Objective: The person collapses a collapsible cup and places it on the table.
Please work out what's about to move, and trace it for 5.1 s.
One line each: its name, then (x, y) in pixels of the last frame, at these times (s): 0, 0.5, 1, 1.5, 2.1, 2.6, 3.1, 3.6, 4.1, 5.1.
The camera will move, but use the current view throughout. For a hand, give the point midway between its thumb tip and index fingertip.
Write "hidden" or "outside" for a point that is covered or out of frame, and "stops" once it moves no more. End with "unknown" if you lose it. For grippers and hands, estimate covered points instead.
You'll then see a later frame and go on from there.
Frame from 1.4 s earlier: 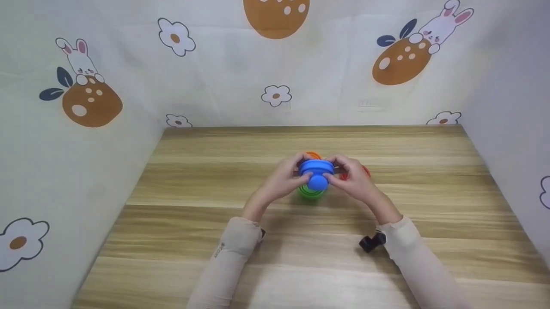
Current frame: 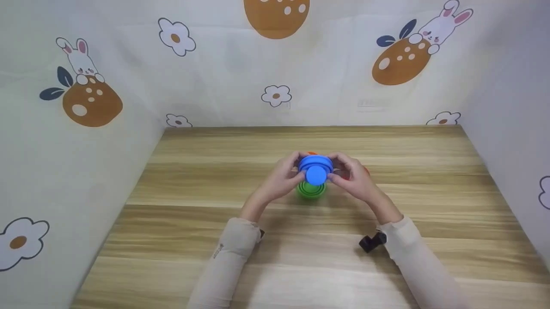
blue collapsible cup: (315, 169) (316, 167) (317, 168) (316, 166) (315, 164) (316, 167) (313, 164) (313, 162) stops
right hand: (321, 170) (321, 171) (321, 169) (320, 169) (320, 167) (319, 166) (318, 166) (318, 163) (316, 162) (313, 157)

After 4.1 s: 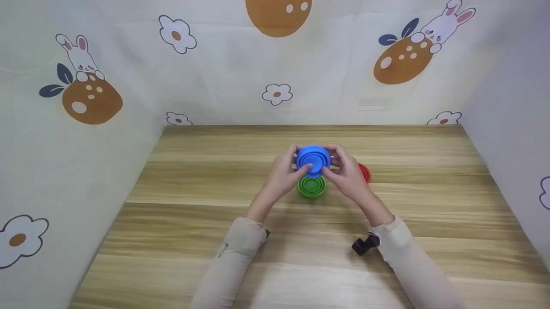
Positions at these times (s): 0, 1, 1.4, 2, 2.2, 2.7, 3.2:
blue collapsible cup: (313, 160) (310, 159) (308, 158) (299, 160) (293, 162) (286, 171) (283, 176)
left hand: (306, 161) (303, 161) (300, 160) (284, 159) (279, 162) (272, 170) (269, 176)
right hand: (317, 161) (314, 155) (313, 156) (303, 162) (296, 165) (287, 172) (284, 176)

